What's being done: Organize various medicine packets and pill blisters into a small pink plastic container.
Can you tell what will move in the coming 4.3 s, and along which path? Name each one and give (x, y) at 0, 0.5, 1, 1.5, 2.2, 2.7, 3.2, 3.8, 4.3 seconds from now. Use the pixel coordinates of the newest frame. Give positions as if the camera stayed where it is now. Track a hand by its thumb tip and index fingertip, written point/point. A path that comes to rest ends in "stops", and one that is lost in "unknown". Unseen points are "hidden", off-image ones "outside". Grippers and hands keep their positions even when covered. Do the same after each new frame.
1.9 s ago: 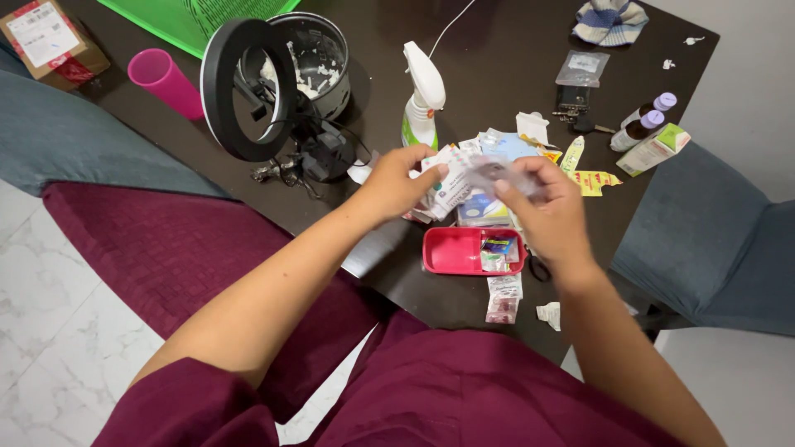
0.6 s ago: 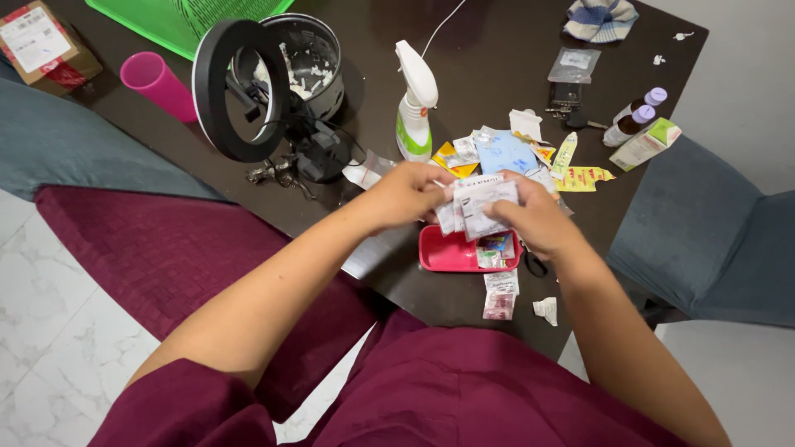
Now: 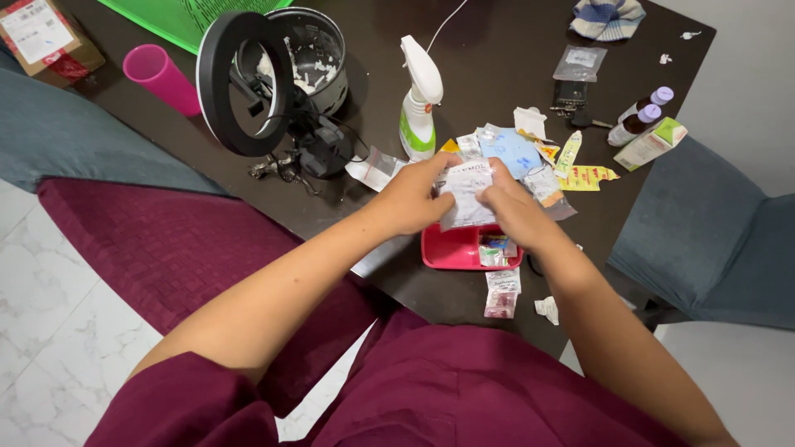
small pink plastic container: (472, 248) (472, 248) (472, 248) (472, 248) (456, 252) (463, 257) (450, 270) (455, 263) (451, 253)
stack of white medicine pouches: (466, 194) (380, 128) (387, 146) (417, 187) (439, 226) (456, 236) (440, 250) (445, 247) (436, 241)
translucent medicine pouch: (467, 194) (381, 129) (387, 146) (418, 187) hidden hidden hidden hidden hidden
small white medicine pouch: hidden (423, 192) (419, 198) (444, 235) (440, 230) hidden hidden hidden hidden
left hand: (452, 199)/(459, 164) (374, 140)/(366, 112) (379, 158)/(377, 128) (406, 198)/(414, 167) (417, 231)/(433, 215) (439, 236)/(444, 228) (430, 232)/(456, 209) (424, 246)/(426, 234) (414, 238)/(421, 227)
right hand: (483, 193)/(471, 169) (423, 205)/(429, 170) (418, 208)/(427, 186) (454, 230)/(449, 218) (457, 232)/(456, 212) (472, 232)/(461, 218) (449, 261)/(457, 247) (433, 196)/(429, 187) (432, 196)/(430, 185)

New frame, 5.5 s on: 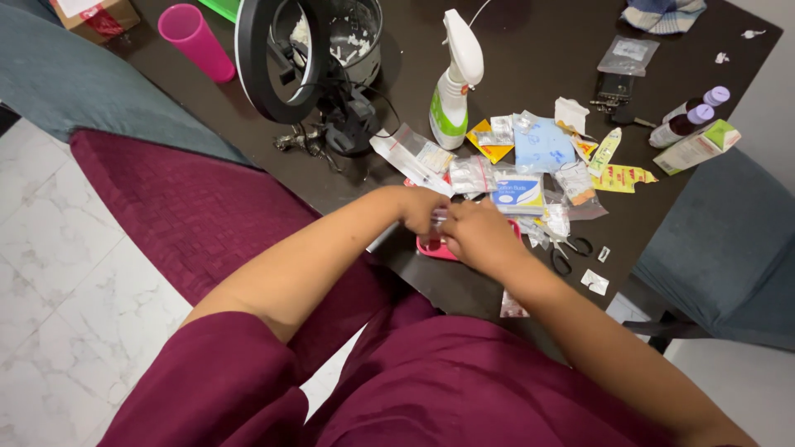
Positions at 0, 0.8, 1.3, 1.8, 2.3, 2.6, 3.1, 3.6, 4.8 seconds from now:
small pink plastic container: (465, 241) (455, 229) (454, 229) (457, 231) (458, 229) (457, 230) (451, 230) stops
blister of yellow-green pills: (440, 219) (424, 212) (425, 212) (429, 211) (429, 211) (427, 210) hidden hidden hidden
clear zip pouch of pills: (471, 174) (464, 174) (481, 172) (483, 185) (432, 232) (431, 231) (429, 231) (429, 231) hidden
silver blister in clear pouch: hidden hidden hidden (463, 176) (463, 176) (463, 176) (463, 176) (456, 184) (417, 214)
left hand: (424, 249)/(447, 219) (424, 228)/(423, 207) (423, 227)/(429, 203) (428, 229)/(432, 205) (417, 230)/(432, 206) (425, 239)/(437, 193) (411, 229)/(428, 201) (412, 229)/(428, 201) (416, 244)/(427, 200)
right hand: (448, 241)/(445, 232) (480, 195)/(474, 163) (510, 158)/(508, 145) (499, 196)/(500, 179) (439, 236)/(438, 221) (432, 232)/(436, 219) (494, 196)/(460, 156) (468, 198)/(469, 176) (427, 231)/(434, 224)

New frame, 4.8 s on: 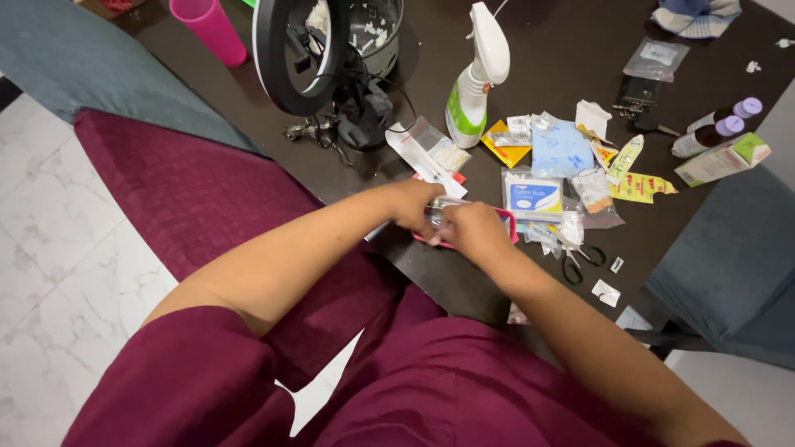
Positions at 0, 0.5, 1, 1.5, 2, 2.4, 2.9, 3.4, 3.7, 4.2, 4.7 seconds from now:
clear bag of cream tablets: (445, 151) (436, 146) (437, 154) (480, 168) (506, 195) (496, 204) (449, 234) (433, 241) hidden hidden hidden
red and white medicine strip: (458, 178) (458, 178) (458, 178) (458, 178) (458, 178) (458, 178) (458, 178) (458, 178) (458, 178) (458, 178) (432, 149)
left hand: (429, 245)/(443, 200) (433, 232)/(440, 201) (428, 231)/(435, 201) (433, 230)/(438, 199) (432, 231)/(437, 202) (433, 228)/(440, 201) (427, 222)/(444, 201) (429, 226)/(446, 205) (434, 243)/(452, 185) (426, 238)/(446, 200) (424, 240)/(446, 203)
right hand: (441, 232)/(449, 226) (463, 167)/(451, 142) (447, 175)/(463, 146) (493, 166)/(507, 142) (504, 218)/(499, 198) (514, 204)/(513, 198) (465, 239)/(462, 230) (432, 251)/(440, 246) (448, 245)/(445, 234) (469, 166)/(470, 171) (466, 165)/(468, 167)

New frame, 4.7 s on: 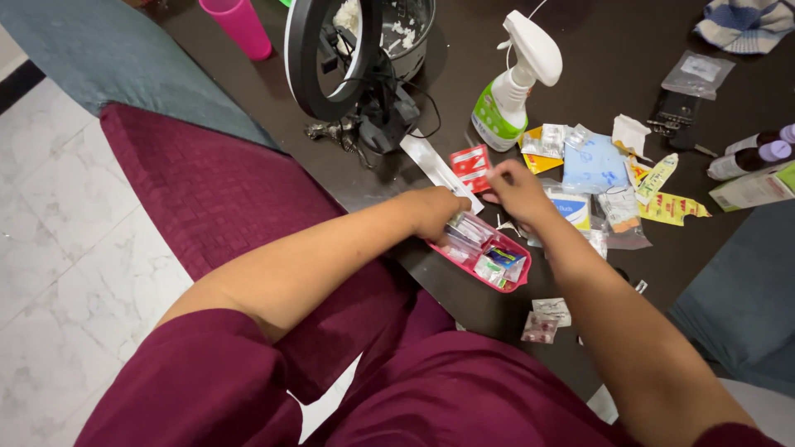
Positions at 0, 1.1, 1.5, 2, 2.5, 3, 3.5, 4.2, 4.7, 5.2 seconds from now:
small pink plastic container: (481, 251) (488, 245) (492, 242) (501, 244) (492, 243) (495, 247) (491, 251) (493, 251) (491, 250) (494, 257)
stack of white medicine pouches: (471, 230) (479, 226) (479, 227) (492, 224) (482, 226) (488, 227) (485, 230) (483, 237) (478, 234) (483, 247)
red and white medicine strip: (471, 168) (479, 256) (473, 256) (490, 250) stops
yellow Mixagrip packet: (539, 151) (539, 151) (539, 151) (539, 151) (538, 139) (533, 199) (512, 216) (484, 220) (482, 219) hidden
left hand: (441, 249)/(466, 212) (455, 251)/(466, 207) (447, 251)/(469, 209) (453, 239)/(483, 204) (475, 222)/(473, 204) (473, 219)/(472, 213) (469, 250)/(469, 225) (460, 247)/(466, 229) (463, 216)/(463, 216) (478, 240)/(473, 231)
right hand: (488, 174)/(490, 176) (479, 261)/(475, 249) (474, 256)/(470, 248) (535, 172)/(541, 172) (540, 166)/(555, 166) (552, 232)/(550, 230) (524, 234)/(526, 224) (501, 236)/(499, 233) (496, 232)/(494, 229) (522, 174)/(539, 166)

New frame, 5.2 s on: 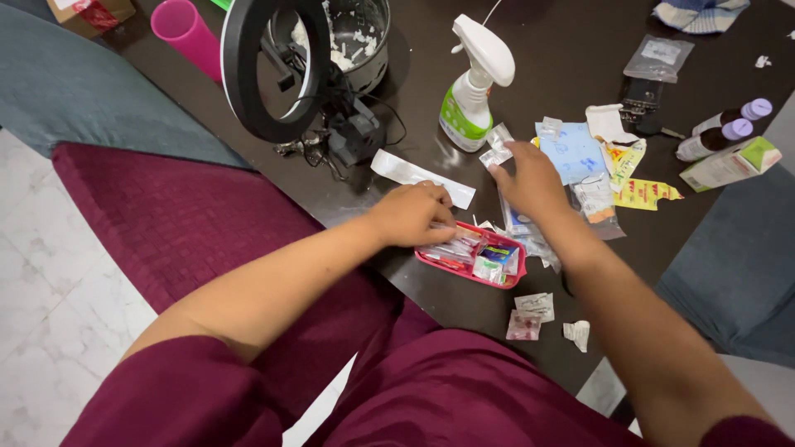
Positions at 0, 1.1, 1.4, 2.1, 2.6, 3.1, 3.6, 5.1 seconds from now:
small pink plastic container: (470, 255) (466, 252) (461, 250) (465, 249) (473, 250) (490, 259) stops
stack of white medicine pouches: (455, 247) (459, 232) (453, 228) (459, 231) (464, 235) stops
small silver blister pack: (497, 147) (487, 246) (460, 245) (456, 245) hidden hidden hidden hidden
clear plastic zip bag: (598, 209) (598, 209) (598, 209) (598, 209) (598, 209) (609, 193) (516, 207) (512, 224)
white and orange medicine strips: (595, 200) (595, 200) (595, 200) (595, 200) (595, 200) (608, 188) (504, 198) hidden
left hand: (453, 239)/(448, 230) (430, 238)/(442, 237) (430, 236)/(440, 234) (434, 237)/(446, 220) (452, 226)/(446, 222) (476, 219)/(480, 203) (493, 186)/(487, 190) (503, 222)/(497, 221)
right hand: (491, 167)/(508, 158) (476, 246)/(476, 237) (470, 245)/(462, 236) (468, 249)/(470, 242) (474, 235)/(476, 230) (596, 206)/(618, 195) (517, 228)/(525, 184) (517, 215)/(501, 220)

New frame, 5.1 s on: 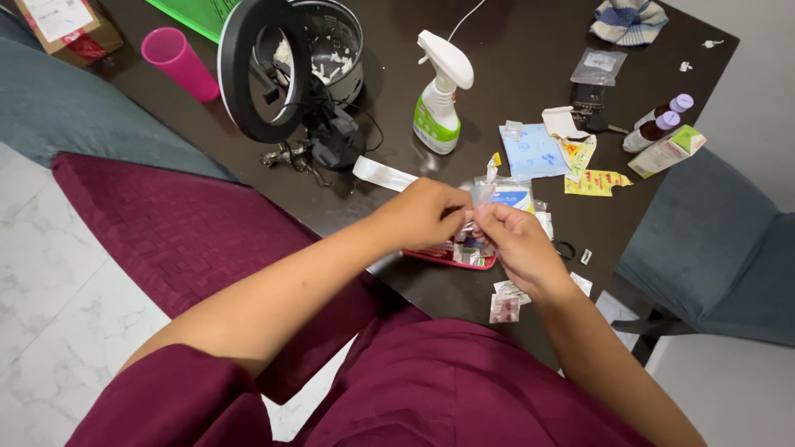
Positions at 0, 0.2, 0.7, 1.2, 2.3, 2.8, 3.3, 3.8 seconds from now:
clear plastic zip bag: (473, 217) (482, 204) (489, 203) (492, 183) (483, 201) (473, 215) (474, 202) (441, 219)
white and orange medicine strips: hidden hidden (472, 201) (481, 185) (486, 202) (481, 216) (489, 208) (496, 206)
left hand: (467, 217)/(462, 217) (477, 210)/(462, 212) (475, 196)/(465, 158) (459, 164)/(469, 172) (453, 181)/(444, 183) (470, 217)/(481, 197) (461, 176)/(455, 184) (461, 182)/(454, 178)
right hand: (481, 212)/(467, 218) (480, 206)/(468, 215) (529, 194)/(505, 192) (523, 205)/(526, 187) (523, 215)/(509, 216) (512, 217)/(503, 221) (508, 221)/(494, 219) (513, 219)/(508, 226)

